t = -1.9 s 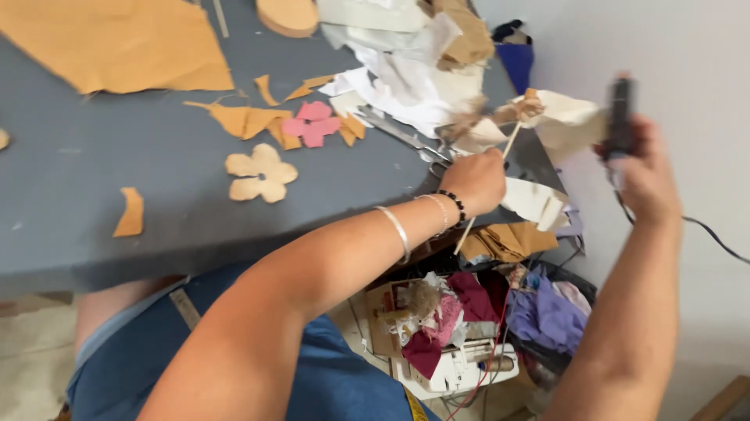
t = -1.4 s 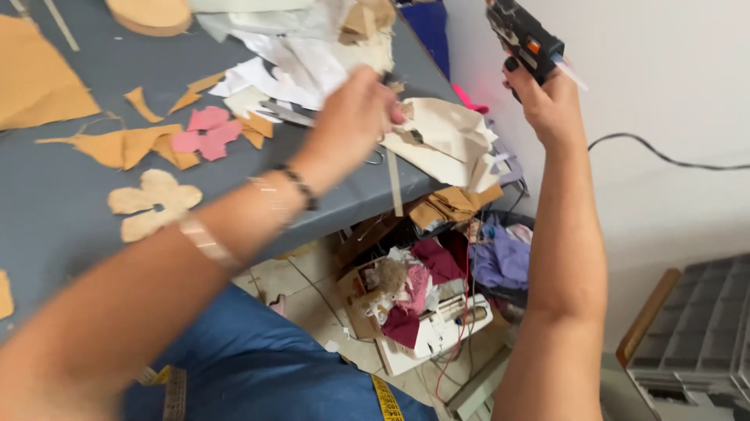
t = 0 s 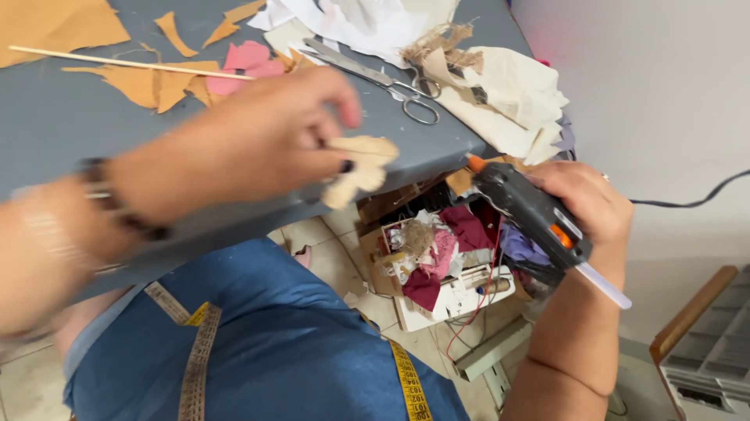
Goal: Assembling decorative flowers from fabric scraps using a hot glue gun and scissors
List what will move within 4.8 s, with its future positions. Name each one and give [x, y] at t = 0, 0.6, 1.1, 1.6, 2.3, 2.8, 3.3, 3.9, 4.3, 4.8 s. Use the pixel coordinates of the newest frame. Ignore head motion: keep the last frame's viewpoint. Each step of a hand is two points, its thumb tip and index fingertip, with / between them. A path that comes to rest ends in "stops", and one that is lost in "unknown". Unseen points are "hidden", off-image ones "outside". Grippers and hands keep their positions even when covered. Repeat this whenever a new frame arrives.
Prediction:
black hot glue gun: [530, 213] [493, 187] [464, 172] [452, 177] [458, 173] [454, 180] [450, 181] [455, 177] [532, 124] [484, 52]
beige five-petal fabric cutout: [359, 166] [419, 130] [392, 138] [395, 140] [395, 143] [394, 141] [394, 141] [390, 143] [388, 132] [244, 217]
left hand: [335, 160]/[342, 131] [406, 143]/[425, 111] [364, 133]/[394, 135] [368, 138]/[412, 130] [370, 139]/[412, 134] [368, 138]/[411, 131] [370, 142]/[410, 129] [370, 157]/[413, 126] [380, 152]/[407, 118] [209, 252]/[238, 200]
right hand: [535, 194]/[532, 185] [479, 188]/[483, 173] [458, 177]/[457, 160] [440, 191]/[451, 167] [447, 187]/[454, 165] [447, 199]/[457, 173] [441, 202]/[453, 174] [449, 196]/[459, 171] [525, 138]/[518, 120] [502, 70]/[489, 28]

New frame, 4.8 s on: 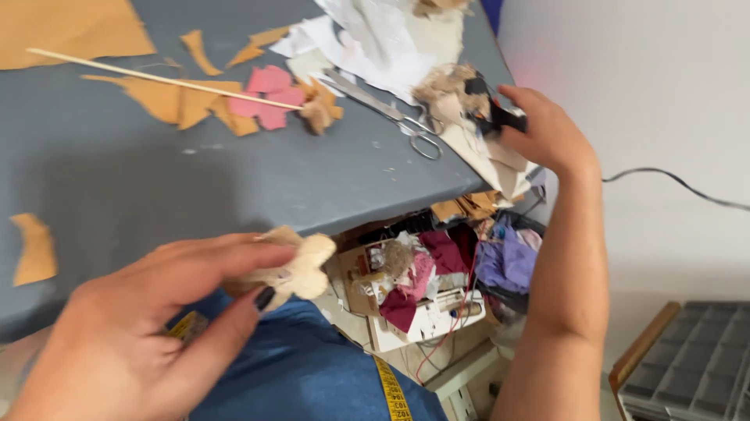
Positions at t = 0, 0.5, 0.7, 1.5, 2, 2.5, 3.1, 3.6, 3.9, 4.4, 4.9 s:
wooden skewer with burlap flower bud: [205, 89] [190, 88] [126, 70] [327, 63] [520, 94] [351, 127] [244, 155] [251, 162] [255, 168] [261, 172] [209, 185]
beige five-petal fabric cutout: [291, 269] [180, 243] [131, 222] [32, 188] [32, 188] [81, 174] [150, 226] [215, 226] [217, 219] [203, 235] [139, 244]
left hand: [253, 303]/[287, 251] [127, 259]/[177, 214] [63, 225]/[131, 191] outside outside [17, 174]/[19, 164] [87, 267]/[130, 211] [154, 269]/[203, 200] [150, 261]/[193, 189] [118, 303]/[172, 217] [89, 300]/[99, 305]
right hand: [509, 129]/[500, 90] [223, 112]/[217, 109] [119, 80]/[94, 65] outside [517, 366]/[474, 264] [287, 300]/[278, 269] [220, 318]/[210, 303] [237, 316]/[225, 304] [236, 316]/[226, 304] [229, 322]/[219, 313] [215, 339]/[201, 327]

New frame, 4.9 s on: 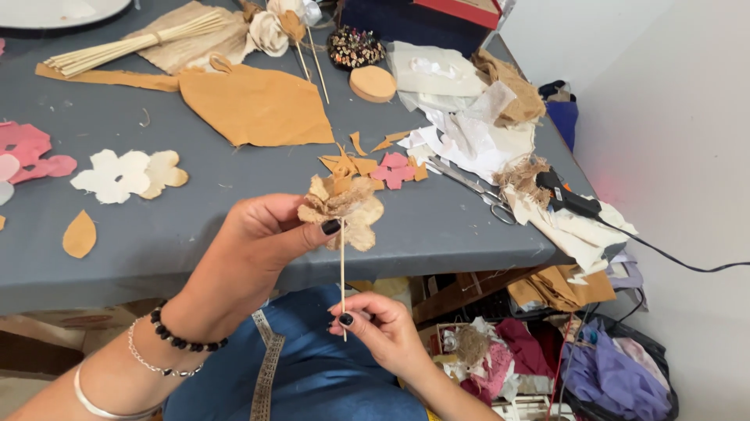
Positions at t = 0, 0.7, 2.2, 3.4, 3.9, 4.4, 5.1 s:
wooden skewer with burlap flower bud: [342, 228] [346, 229] [351, 252] [338, 299] [323, 302] stops
beige five-petal fabric cutout: [348, 218] [345, 228] [346, 263] [338, 314] [325, 315] [326, 318] [321, 323]
left hand: [334, 231]/[335, 236] [337, 271]/[349, 245] [337, 299]/[340, 254] [318, 319]/[306, 282] [305, 318]/[302, 301] [303, 318]/[301, 308] [323, 337]/[306, 310]
right hand: [346, 318]/[335, 310] [340, 323]/[333, 317] [373, 262]/[385, 245] [358, 307]/[362, 290] [339, 318]/[354, 291] [346, 317]/[353, 306] [341, 322]/[358, 287]

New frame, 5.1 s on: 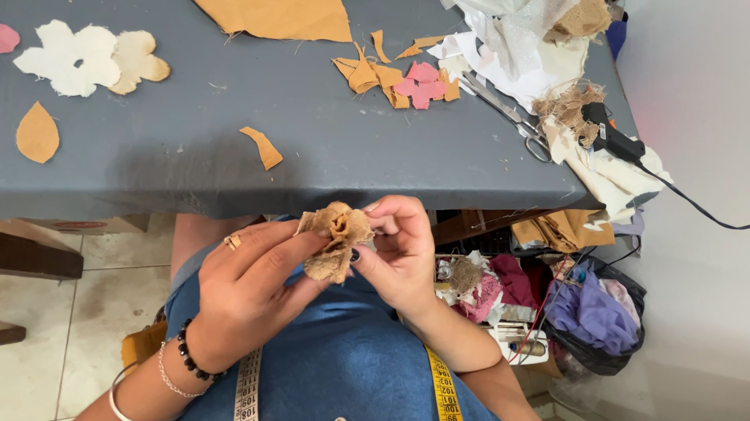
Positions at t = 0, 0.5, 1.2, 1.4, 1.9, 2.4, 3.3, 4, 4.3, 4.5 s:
wooden skewer with burlap flower bud: [337, 232] [338, 238] [344, 244] [336, 250] [292, 223] [305, 232] [313, 265] [325, 277] stops
beige five-petal fabric cutout: [333, 249] [330, 246] [330, 249] [323, 260] [289, 239] [307, 245] [328, 260] [336, 268] stops
left hand: [337, 265]/[320, 235] [317, 253]/[321, 238] [314, 273]/[298, 212] [319, 282]/[302, 202] [306, 258]/[284, 186] [309, 261]/[288, 187] [313, 276]/[317, 251] [311, 280]/[325, 267] [313, 273]/[318, 255] [317, 280]/[323, 260]
right hand: [356, 251]/[376, 214] [362, 240]/[381, 212] [358, 250]/[369, 220] [353, 253]/[363, 226] [311, 264]/[322, 243] [316, 268]/[321, 253] [346, 255]/[345, 253] [347, 261]/[341, 248] [356, 262]/[356, 242] [356, 263]/[362, 233]

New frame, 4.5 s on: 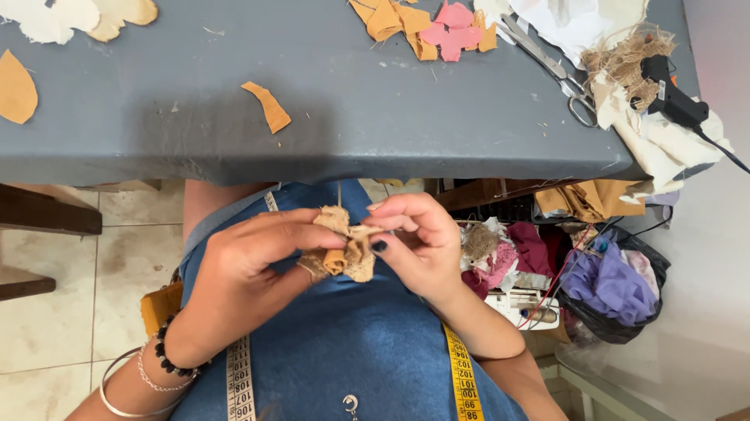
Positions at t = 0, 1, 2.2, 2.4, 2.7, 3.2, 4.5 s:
wooden skewer with burlap flower bud: [340, 251] [346, 254] [337, 264] [335, 266] [341, 263] [336, 257] [332, 216]
beige five-petal fabric cutout: [349, 243] [357, 242] [348, 256] [342, 256] [344, 250] [349, 250] [333, 217]
left hand: [331, 262]/[338, 242] [339, 263]/[342, 243] [332, 291]/[338, 263] [325, 278]/[308, 245] [340, 307]/[322, 220] [328, 272]/[321, 250] [332, 219]/[327, 199]
right hand: [373, 243]/[381, 210] [382, 245]/[384, 222] [356, 261]/[366, 228] [351, 259]/[364, 228] [357, 262]/[381, 226] [358, 264]/[366, 221] [359, 236]/[349, 234]

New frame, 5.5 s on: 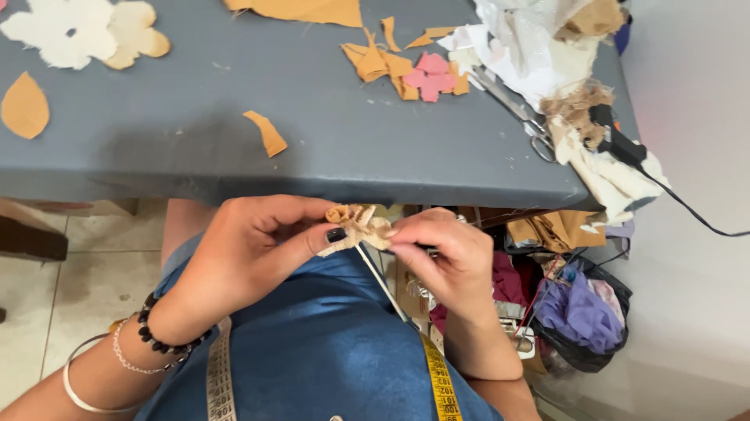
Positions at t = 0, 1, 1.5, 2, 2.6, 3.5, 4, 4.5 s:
black hot glue gun: [619, 140] [619, 133] [712, 110] [694, 99] outside [738, 258] [722, 260] [721, 259]
wooden skewer with burlap flower bud: [356, 232] [573, 182] [588, 163] [691, 184] [690, 179] [647, 209] stops
beige five-petal fabric cutout: [361, 234] [576, 161] [585, 144] [702, 158] [704, 160] [663, 202] stops
cream fabric scrap: [614, 178] [614, 178] [691, 138] [720, 165] outside stops
left hand: [336, 231]/[351, 219] [572, 152]/[577, 152] [585, 133]/[589, 138] [700, 142]/[702, 143] [699, 145]/[698, 144] [654, 188]/[655, 184] stops
right hand: [387, 246]/[391, 235] [617, 159]/[623, 116] [687, 131]/[706, 111] [658, 126]/[678, 104] outside [681, 269]/[678, 256] [672, 272]/[674, 259] [664, 267]/[671, 253]

